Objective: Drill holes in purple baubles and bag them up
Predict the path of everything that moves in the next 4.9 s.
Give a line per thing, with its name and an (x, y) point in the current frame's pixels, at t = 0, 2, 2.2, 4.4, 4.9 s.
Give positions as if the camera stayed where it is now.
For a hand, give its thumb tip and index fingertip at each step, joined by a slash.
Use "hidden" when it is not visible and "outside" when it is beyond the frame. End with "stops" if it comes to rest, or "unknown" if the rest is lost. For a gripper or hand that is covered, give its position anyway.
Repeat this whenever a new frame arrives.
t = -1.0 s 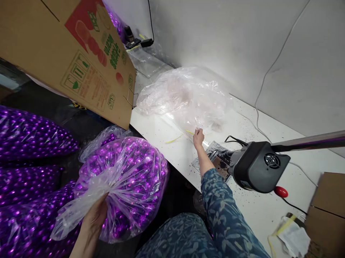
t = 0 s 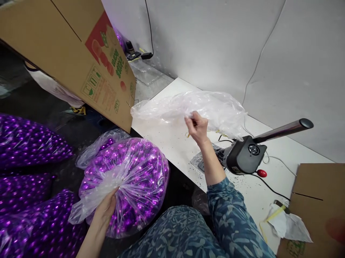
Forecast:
clear bag of purple baubles: (124, 185) hidden (118, 181) (126, 185) (131, 183)
empty clear plastic bag: (191, 111) (174, 152) (178, 188) (218, 232) (222, 232)
yellow tie strip: (190, 133) (156, 198) (148, 239) (207, 243) (230, 238)
right hand: (184, 117)/(189, 123) (154, 220)/(152, 215) (161, 254)/(160, 250) (228, 234)/(227, 237) (228, 229)/(230, 230)

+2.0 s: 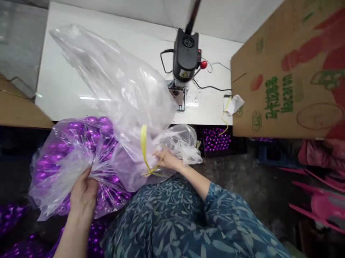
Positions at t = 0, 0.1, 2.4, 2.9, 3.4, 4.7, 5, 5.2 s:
clear bag of purple baubles: hidden (93, 167) (108, 163) (110, 158) (113, 153) (68, 187) (73, 181) (71, 180)
empty clear plastic bag: (127, 100) (159, 132) (204, 139) (207, 138) (206, 132) (206, 132) hidden hidden
yellow tie strip: (144, 150) (162, 176) (202, 150) (213, 137) (194, 138) (134, 163) (131, 155) (115, 149)
right hand: (155, 163)/(151, 161) (176, 174)/(174, 174) (211, 136)/(211, 138) (210, 134)/(211, 134) (193, 136)/(195, 142) (84, 145)/(92, 140) (86, 144)/(92, 136) unknown

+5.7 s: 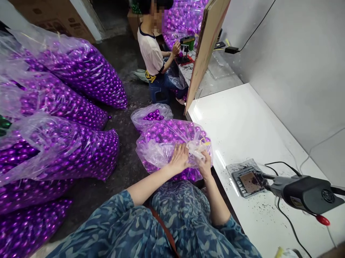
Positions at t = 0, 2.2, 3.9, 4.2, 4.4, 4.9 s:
yellow tie strip: (205, 145) (218, 146) (210, 144) (209, 145) (204, 148) (200, 152)
right hand: (195, 154)/(193, 152) (213, 147)/(209, 154) (206, 145)/(203, 141) (200, 150)/(196, 148) (195, 155)/(191, 153) (201, 155)/(198, 152)

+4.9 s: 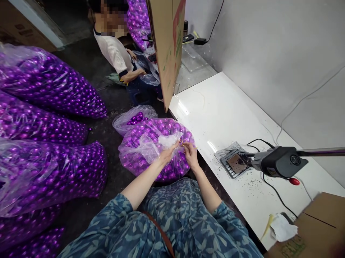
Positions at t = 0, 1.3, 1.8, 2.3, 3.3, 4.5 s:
yellow tie strip: (184, 144) (191, 135) (188, 136) (194, 140) (200, 141) (178, 147)
left hand: (181, 142)/(181, 141) (189, 148)/(189, 146) (181, 141)/(178, 139) (184, 155)/(186, 157) (188, 154)/(189, 153) (182, 143)/(183, 148)

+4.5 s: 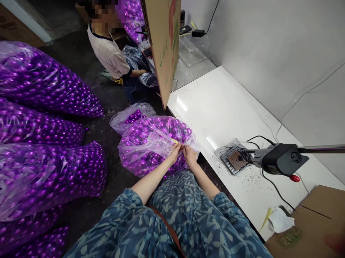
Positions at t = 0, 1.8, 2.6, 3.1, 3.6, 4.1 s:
yellow tie strip: (178, 145) (187, 149) (180, 147) (183, 150) (184, 149) (184, 153)
left hand: (182, 142)/(183, 147) (173, 135)/(175, 141) (174, 135)/(172, 144) (186, 155)/(183, 153) (186, 151)/(183, 152) (184, 152)/(183, 152)
right hand: (183, 148)/(182, 147) (197, 147)/(196, 151) unknown

